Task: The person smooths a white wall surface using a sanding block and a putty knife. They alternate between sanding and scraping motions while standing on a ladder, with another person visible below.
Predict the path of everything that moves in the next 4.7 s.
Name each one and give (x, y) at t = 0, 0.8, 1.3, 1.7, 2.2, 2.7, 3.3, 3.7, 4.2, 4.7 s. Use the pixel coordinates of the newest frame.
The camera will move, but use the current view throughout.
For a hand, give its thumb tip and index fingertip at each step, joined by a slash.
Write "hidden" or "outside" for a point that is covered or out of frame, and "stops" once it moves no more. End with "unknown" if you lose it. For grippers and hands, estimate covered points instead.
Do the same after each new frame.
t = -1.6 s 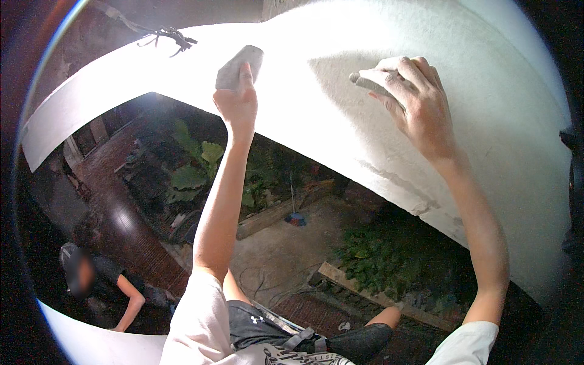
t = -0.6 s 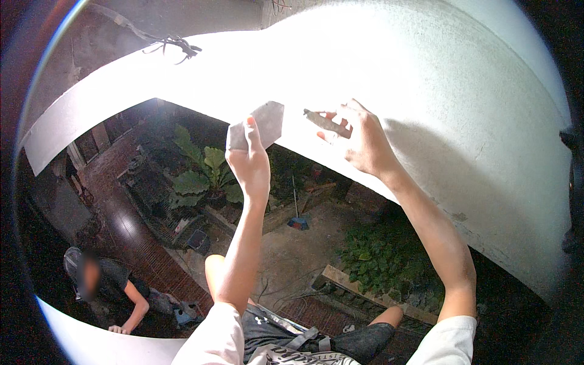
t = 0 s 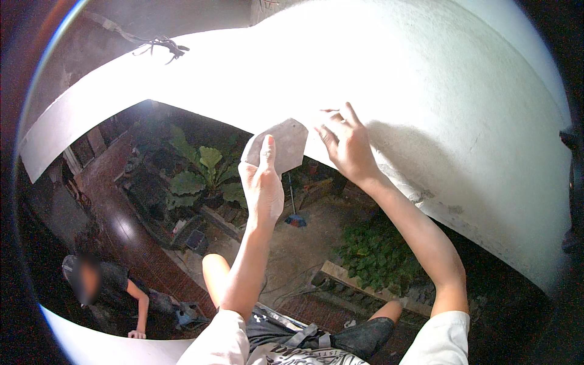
folded grey sandpaper sheet: (276, 148) (270, 148) (297, 163) (303, 170) (308, 170) (323, 177) (381, 130) (345, 139) (313, 121) (312, 107)
rolled grey sandpaper tube: (328, 124) (320, 120) (295, 152) (287, 158) (303, 209) (308, 216) (299, 187) (298, 189) (288, 190) (284, 191)
left hand: (263, 136)/(270, 135) (262, 137)/(265, 136) (285, 160)/(299, 142) (286, 170)/(297, 159) (314, 189)/(315, 181) (331, 191)/(333, 196) (319, 190)/(321, 192) (318, 192)/(321, 192) (307, 188)/(311, 181) (298, 187)/(301, 178)
right hand: (317, 128)/(313, 116) (325, 125)/(317, 108) (296, 151)/(291, 147) (292, 167)/(296, 159) (319, 151)/(315, 168) (324, 181)/(324, 172) (379, 151)/(362, 133) (352, 161)/(328, 143) (312, 140)/(301, 119) (296, 115)/(296, 88)

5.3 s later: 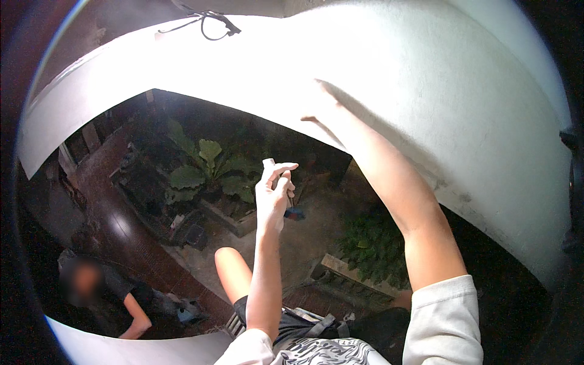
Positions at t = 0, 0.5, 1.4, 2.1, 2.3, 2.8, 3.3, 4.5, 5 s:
folded grey sandpaper sheet: (301, 99) (318, 68) (304, 13) outside outside (308, 12) (314, 85) (398, 148) (403, 186)
rolled grey sandpaper tube: (274, 176) (280, 178) (275, 179) (284, 184) (286, 185) (289, 183) (139, 132) (416, 98) (362, 174)
left hand: (287, 176)/(292, 168) (291, 171)/(273, 141) (287, 178)/(275, 161) (291, 180)/(281, 168) (294, 181)/(284, 170) (297, 180)/(288, 166) (243, 139)/(198, 83) (430, 113)/(347, 1) (371, 180)/(362, 153)
right hand: (288, 88)/(289, 61) (310, 89)/(302, 61) (302, 37)/(294, 7) outside (304, 6)/outside (312, 30)/(299, 13) (314, 98)/(305, 89) (401, 162)/(392, 154) (411, 208)/(416, 182)

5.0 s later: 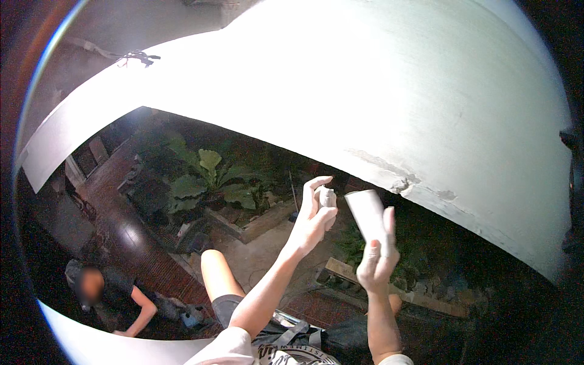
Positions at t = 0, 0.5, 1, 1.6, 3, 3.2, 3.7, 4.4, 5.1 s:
folded grey sandpaper sheet: (368, 215) (359, 161) (257, 117) (370, 163) (361, 243) (360, 245) (363, 242) (377, 225) (339, 206)
rolled grey sandpaper tube: (327, 201) (292, 197) (272, 197) (277, 201) (381, 229) (384, 232) (389, 234) (412, 230) (371, 223)
left hand: (335, 208)/(328, 178) (307, 193)/(312, 181) (287, 193)/(288, 180) (290, 196)/(292, 186) (365, 258)/(372, 233) (367, 268)/(379, 240) (364, 254)/(377, 239) (372, 258)/(366, 230) (336, 225)/(342, 207)
right hand: (375, 239)/(385, 210) (361, 181)/(344, 159) (257, 127)/(241, 110) (366, 183)/(352, 167) (374, 247)/(362, 233) (366, 259)/(358, 234) (371, 267)/(371, 232) (388, 234)/(388, 230) (337, 231)/(323, 232)

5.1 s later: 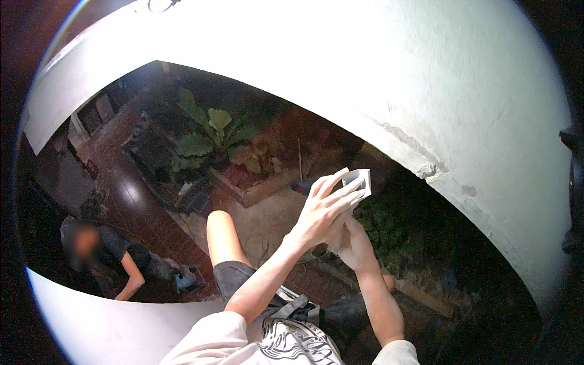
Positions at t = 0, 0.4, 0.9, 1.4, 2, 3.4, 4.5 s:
folded grey sandpaper sheet: (354, 187) (341, 192) (323, 146) (293, 74) (276, 94) (283, 85) (387, 147)
rolled grey sandpaper tube: (384, 211) (361, 203) (383, 158) (540, 133) (518, 137) (532, 96) (540, 91)
left hand: (348, 207)/(357, 189) (331, 194)/(332, 181) (321, 155)/(328, 130) (312, 78)/(291, 60) (305, 94)/(285, 74) (291, 86)/(277, 70) (373, 153)/(389, 137)
right hand: (347, 213)/(332, 211) (371, 201)/(351, 193) (363, 170)/(365, 155) (530, 129)/(543, 113) (508, 132)/(507, 117) (531, 86)/(526, 58) (543, 93)/(541, 61)

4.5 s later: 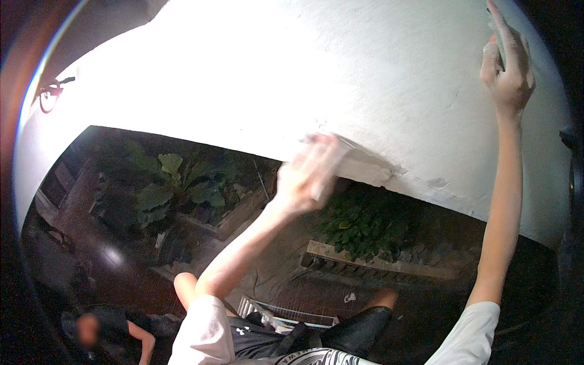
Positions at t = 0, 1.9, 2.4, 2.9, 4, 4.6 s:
folded grey sandpaper sheet: (328, 160) (194, 124) (321, 158) (299, 162) (325, 162) (238, 173)
rolled grey sandpaper tube: (498, 44) hidden hidden (507, 61) (360, 233) (344, 243)
left hand: (315, 170)/(327, 149) (203, 115)/(180, 106) (317, 169)/(328, 145) (301, 171)/(308, 147) (315, 176)/(330, 153) (251, 181)/(243, 152)

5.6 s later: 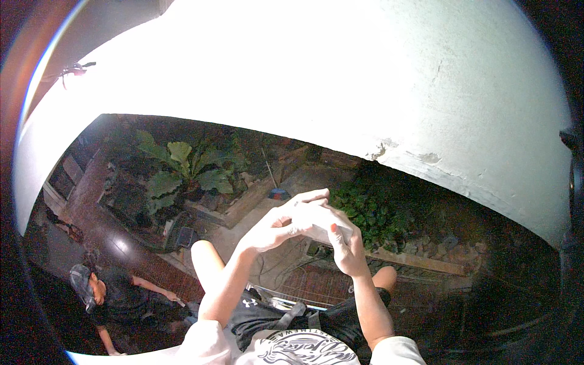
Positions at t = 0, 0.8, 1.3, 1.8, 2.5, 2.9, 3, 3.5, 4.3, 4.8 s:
folded grey sandpaper sheet: (316, 222) (353, 152) (336, 143) (259, 110) (209, 107) (211, 119) (199, 119) (193, 63) (226, 70) (212, 117)
rolled grey sandpaper tube: hidden (246, 211) (281, 205) (268, 221) (269, 224) (262, 231) stops
left hand: (306, 223)/(319, 199) (241, 181)/(245, 164) (267, 167)/(274, 156) (260, 186)/(266, 177) (259, 195)/(265, 190) (252, 205)/(254, 200) (253, 209)/(255, 204) (246, 211)/(248, 207) stops
right hand: (331, 224)/(322, 211) (344, 159)/(332, 142) (326, 160)/(311, 133) (257, 135)/(238, 108) (214, 125)/(193, 110) (216, 129)/(196, 118) (199, 124)/(184, 117) (193, 84)/(184, 68) (206, 62)/(201, 37) (211, 106)/(206, 88)

